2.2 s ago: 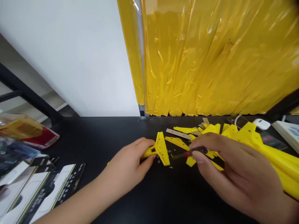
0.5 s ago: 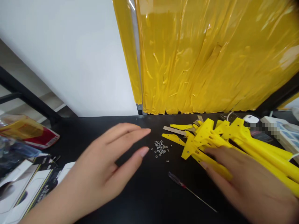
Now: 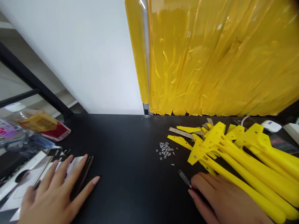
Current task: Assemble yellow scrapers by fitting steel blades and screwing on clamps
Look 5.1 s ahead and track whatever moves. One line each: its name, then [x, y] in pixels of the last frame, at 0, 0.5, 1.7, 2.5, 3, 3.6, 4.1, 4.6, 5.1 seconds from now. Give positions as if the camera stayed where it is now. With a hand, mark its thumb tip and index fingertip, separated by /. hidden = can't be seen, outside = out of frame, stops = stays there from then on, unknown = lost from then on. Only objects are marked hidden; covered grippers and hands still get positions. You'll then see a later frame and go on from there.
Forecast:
yellow scraper handle: [227, 175] [227, 175] [230, 170] [189, 188] [162, 180] [162, 181] [159, 178] [160, 179] [165, 179]
small screwdriver: [189, 184] [202, 170] [209, 147] [195, 192] [190, 142] [180, 148] [186, 146] [181, 147] [197, 160]
right hand: [196, 187]/[203, 198] [204, 176]/[201, 174] [212, 164]/[212, 165] [180, 162]/[179, 167] [192, 157]/[178, 148] [187, 162]/[168, 153] [192, 161]/[173, 148] [186, 161]/[168, 152] [181, 162]/[180, 157]

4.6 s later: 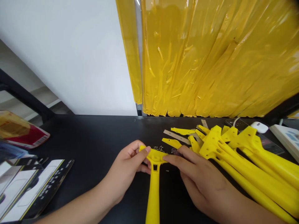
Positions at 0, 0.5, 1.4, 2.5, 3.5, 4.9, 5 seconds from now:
yellow scraper handle: [154, 190] [160, 192] [138, 179] [139, 181] [139, 186] [143, 196] [143, 198]
small screwdriver: [178, 154] [196, 168] [191, 170] [194, 176] stops
steel scraper blade: [176, 136] [176, 136] [176, 136] [173, 134] [175, 136] [163, 167] [163, 168]
left hand: [153, 145]/[150, 156] [154, 149]/[152, 161] [150, 148]/[152, 157] [154, 151]/[155, 157] [155, 153]/[156, 159] [165, 168]/[164, 178] [165, 168]/[163, 178]
right hand: [183, 168]/[164, 158] [178, 169]/[176, 163] [189, 175]/[178, 163] [184, 153]/[177, 140] [182, 139]/[183, 142] [169, 172]/[179, 183] [168, 173]/[178, 185]

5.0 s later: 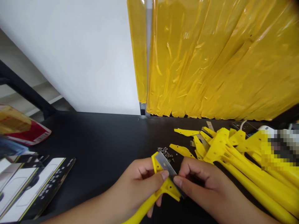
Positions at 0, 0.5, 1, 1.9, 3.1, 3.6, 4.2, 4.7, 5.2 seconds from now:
yellow scraper handle: [149, 204] [148, 206] [149, 206] [150, 209] [142, 200] stops
steel scraper blade: [170, 172] [179, 168] [187, 174] [178, 167] [168, 165] stops
yellow clamp plate: [182, 151] [182, 151] [182, 151] [182, 151] [181, 150] [193, 149] [192, 154] [193, 151] [205, 153]
left hand: [173, 172]/[170, 182] [172, 171]/[171, 183] [171, 173]/[173, 179] [172, 175]/[172, 187] [163, 156]/[163, 172] stops
right hand: [175, 178]/[185, 190] [181, 171]/[185, 182] [181, 174]/[183, 177] [178, 173]/[179, 180] [185, 154]/[185, 150] [196, 149]/[191, 150] [194, 154]/[192, 148] [195, 151]/[194, 142] [208, 149]/[207, 145]

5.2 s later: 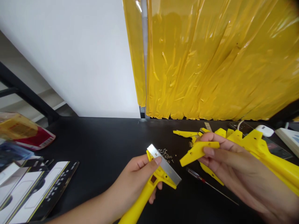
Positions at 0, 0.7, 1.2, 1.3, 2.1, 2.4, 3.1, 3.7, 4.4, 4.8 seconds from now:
yellow scraper handle: [143, 198] [144, 199] [146, 201] [146, 201] [147, 199] [151, 199] [154, 203] [154, 202] [150, 193] [151, 194]
steel scraper blade: [165, 165] [167, 166] [172, 173] [171, 174] [170, 174] [188, 190] hidden hidden [167, 153] [165, 155]
yellow clamp plate: [199, 151] [195, 156] [175, 161] [173, 164] [175, 169] [173, 169] [171, 167] [168, 169] [162, 158] [162, 161]
left hand: [163, 156]/[163, 174] [164, 158]/[166, 175] [170, 165]/[173, 170] [170, 165]/[174, 174] [166, 159]/[172, 174] [171, 168]/[177, 173] [174, 171]/[175, 174] [173, 171]/[174, 176] [164, 160]/[166, 165] [165, 161]/[169, 167]
right hand: [202, 148]/[202, 145] [194, 147]/[186, 146] [177, 161]/[177, 168] [177, 163]/[176, 171] [176, 165]/[179, 171] [174, 162]/[179, 171] [173, 164]/[178, 175] [170, 166]/[175, 173] [181, 163]/[177, 163] [178, 165]/[169, 160]

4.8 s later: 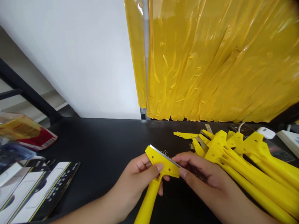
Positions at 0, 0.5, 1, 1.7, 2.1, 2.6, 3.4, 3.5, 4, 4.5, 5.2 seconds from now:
yellow scraper handle: [150, 196] [148, 195] [147, 197] [151, 198] [156, 199] [158, 201] [155, 201] [150, 204] [145, 222] [140, 217] [139, 211]
steel scraper blade: [165, 156] [162, 153] [165, 156] [166, 156] [167, 157] [167, 158] [167, 159] [171, 167] [178, 195] [177, 192] [173, 182]
yellow clamp plate: [162, 162] [162, 160] [161, 161] [164, 162] [165, 164] [165, 165] [165, 166] [168, 173] [172, 200] [171, 196] [168, 186]
left hand: [165, 162]/[169, 168] [163, 160]/[165, 167] [160, 158]/[165, 169] [161, 161]/[168, 172] [166, 165]/[173, 169] [163, 162]/[172, 172] [161, 160]/[170, 171] [162, 163]/[169, 176] [174, 191]/[176, 207] [169, 179]/[173, 193] [165, 171]/[170, 187]
right hand: [178, 167]/[169, 162] [179, 171]/[167, 158] [180, 172]/[168, 160] [181, 173]/[170, 159] [176, 171]/[167, 162] [176, 172]/[166, 162] [182, 177]/[171, 153] [186, 201]/[173, 150] outside/[169, 158] outside/[171, 155] outside/[169, 153]

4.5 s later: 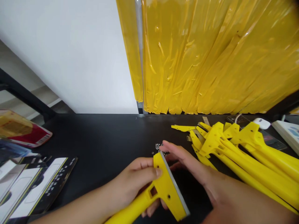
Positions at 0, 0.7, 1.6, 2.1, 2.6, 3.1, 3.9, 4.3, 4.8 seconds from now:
yellow scraper handle: [138, 206] [137, 201] [149, 198] [153, 198] [166, 207] [152, 198] [151, 192] [144, 188] [143, 188]
steel scraper blade: [174, 182] [170, 173] [164, 157] [166, 156] [175, 165] [185, 174] [167, 154] [158, 146] [163, 148]
yellow clamp plate: [168, 186] [165, 177] [162, 165] [163, 164] [176, 192] [181, 181] [163, 161] [157, 154] [160, 156]
left hand: [166, 170]/[169, 183] [161, 162]/[167, 177] [163, 161]/[166, 172] [159, 159]/[167, 171] [172, 183]/[185, 200] [164, 164]/[167, 164] [167, 166]/[170, 175] [159, 155]/[164, 167] [155, 154]/[164, 173]
right hand: outside/[167, 147] [176, 214]/[166, 146] [170, 173]/[176, 180] [171, 170]/[177, 178] [182, 189]/[175, 192] [184, 156]/[175, 149] [170, 168]/[173, 170] [172, 168]/[168, 151] [182, 161]/[172, 152]

